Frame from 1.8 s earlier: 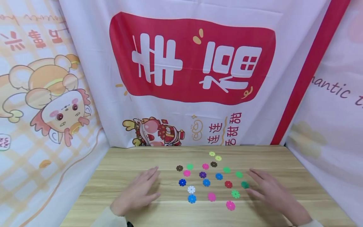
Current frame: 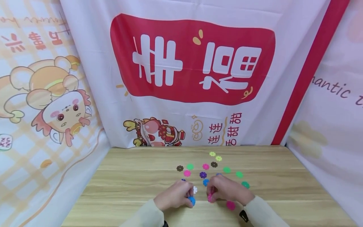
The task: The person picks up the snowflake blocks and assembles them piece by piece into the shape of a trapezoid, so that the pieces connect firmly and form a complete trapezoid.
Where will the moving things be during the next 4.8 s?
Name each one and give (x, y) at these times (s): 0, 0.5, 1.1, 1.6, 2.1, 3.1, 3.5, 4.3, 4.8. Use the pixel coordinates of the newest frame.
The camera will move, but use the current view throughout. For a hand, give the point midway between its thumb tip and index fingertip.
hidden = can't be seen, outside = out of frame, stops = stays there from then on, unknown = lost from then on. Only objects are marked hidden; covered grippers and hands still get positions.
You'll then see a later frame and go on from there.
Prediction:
light blue snowflake block: (192, 201) (187, 197) (186, 191) (188, 190) (190, 192) (190, 195) (190, 194) (184, 193) (183, 193)
pink snowflake block: (210, 198) (205, 190) (200, 185) (199, 183) (198, 185) (193, 190) (193, 188) (189, 187) (187, 186)
left hand: (190, 202) (187, 199) (184, 192) (187, 191) (188, 190) (189, 194) (188, 187) (186, 185) (184, 186)
right hand: (205, 199) (202, 190) (198, 185) (198, 184) (196, 185) (192, 191) (192, 189) (191, 186) (188, 190)

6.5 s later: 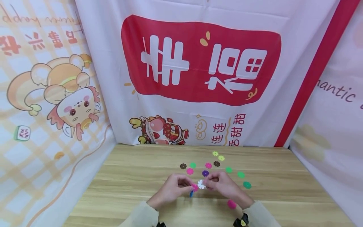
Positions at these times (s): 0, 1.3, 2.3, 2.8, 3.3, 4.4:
light blue snowflake block: (192, 194) (190, 191) (184, 190) (181, 190) (173, 194) (182, 197)
pink snowflake block: (195, 187) (194, 185) (193, 185) (182, 181) (173, 184) (182, 186)
white snowflake block: (201, 184) (198, 183) (198, 183) (187, 178) (178, 182) (188, 184)
dark blue snowflake block: (187, 180) (187, 180) (187, 180) (186, 180) (185, 180) (196, 175)
left hand: (192, 187) (192, 184) (199, 183) (187, 179) (177, 182) (186, 184)
right hand: (201, 182) (198, 181) (199, 180) (193, 181) (180, 179) (195, 175)

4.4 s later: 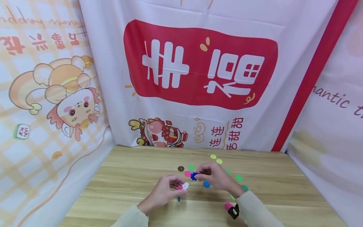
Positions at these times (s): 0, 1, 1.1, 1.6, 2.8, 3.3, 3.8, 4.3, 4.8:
light blue snowflake block: (179, 199) (184, 199) (184, 200) (185, 205) (183, 208) (180, 210) (182, 209) (184, 207) (187, 206)
pink snowflake block: (180, 188) hidden hidden hidden (182, 200) (179, 202) (181, 201) (182, 199) (185, 199)
white snowflake block: (185, 186) (188, 188) (188, 189) (191, 194) (186, 195) (183, 196) (184, 194) (186, 193) (188, 192)
dark blue snowflake block: (194, 177) (192, 183) (192, 184) (193, 188) (189, 188) (186, 189) (187, 187) (188, 186) (190, 185)
brown snowflake block: (181, 168) (181, 168) (181, 168) (181, 168) (181, 168) (181, 168) (181, 170) (190, 168) (201, 174)
left hand: (184, 186) (188, 190) (188, 191) (190, 195) (186, 188) (183, 188) (184, 187) (185, 186) (187, 185)
right hand: (193, 177) (191, 184) (191, 185) (193, 188) (189, 178) (178, 167) (178, 170) (189, 167) (199, 173)

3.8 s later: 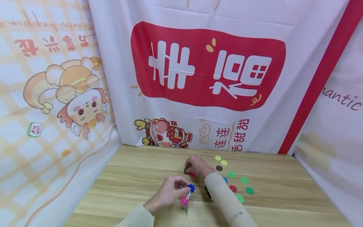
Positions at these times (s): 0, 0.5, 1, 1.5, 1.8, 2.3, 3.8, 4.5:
light blue snowflake block: (186, 209) (188, 207) (191, 207) (193, 208) (193, 209) (193, 210) (195, 216) (194, 217)
pink snowflake block: (185, 201) (187, 200) (189, 199) (191, 200) (191, 201) (191, 202) (190, 210) (189, 211)
white snowflake block: (188, 195) (190, 193) (193, 193) (194, 194) (194, 195) (193, 196) (190, 204) (189, 205)
dark blue snowflake block: (191, 188) (192, 186) (195, 186) (196, 186) (197, 187) (197, 188) (190, 199) (189, 200)
brown snowflake block: (186, 171) (195, 168) (205, 174) (203, 183) (202, 184) (202, 185) (193, 190) (192, 191)
right hand: (183, 170) (194, 168) (204, 174) (202, 182) (203, 183) (201, 185) (193, 180) (187, 175)

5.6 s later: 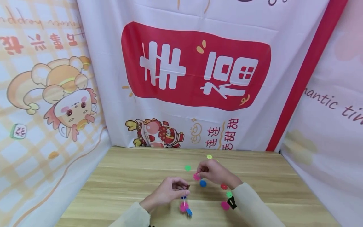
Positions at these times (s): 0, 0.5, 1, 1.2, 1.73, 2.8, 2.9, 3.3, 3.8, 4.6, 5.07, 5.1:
light blue snowflake block: (189, 212) (190, 210) (187, 208) (187, 210) (191, 210) (199, 211) stops
pink snowflake block: (184, 207) (185, 206) (184, 204) (184, 205) (186, 205) (192, 209) stops
pink snowflake block: (197, 177) (196, 180) (193, 183) (193, 185) (193, 184) (192, 185) stops
light green snowflake block: (188, 168) (188, 168) (188, 168) (188, 168) (188, 168) (188, 168) (188, 168) (188, 168) (187, 167) (195, 175) (197, 179) (197, 179)
right hand: (194, 175) (194, 179) (191, 182) (191, 183) (191, 183) (191, 177) (191, 174) (186, 167) (183, 167) (192, 172) (196, 177) (196, 178)

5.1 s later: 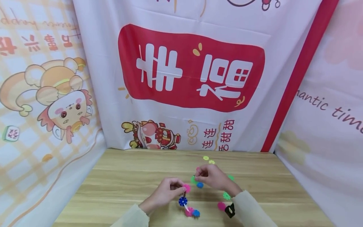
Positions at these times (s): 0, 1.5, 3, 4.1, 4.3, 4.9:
light blue snowflake block: (196, 213) (193, 220) (203, 218) stops
pink snowflake block: (189, 212) (187, 217) (195, 218) stops
white snowflake block: (186, 207) (184, 211) (191, 215) stops
dark blue snowflake block: (183, 202) (181, 203) (186, 210) stops
brown snowflake block: (185, 195) (183, 196) (185, 203) stops
pink snowflake block: (187, 188) (186, 190) (187, 197) stops
light green snowflake block: (193, 180) (192, 185) (189, 189) stops
right hand: (193, 179) (191, 186) (194, 185) (198, 183) stops

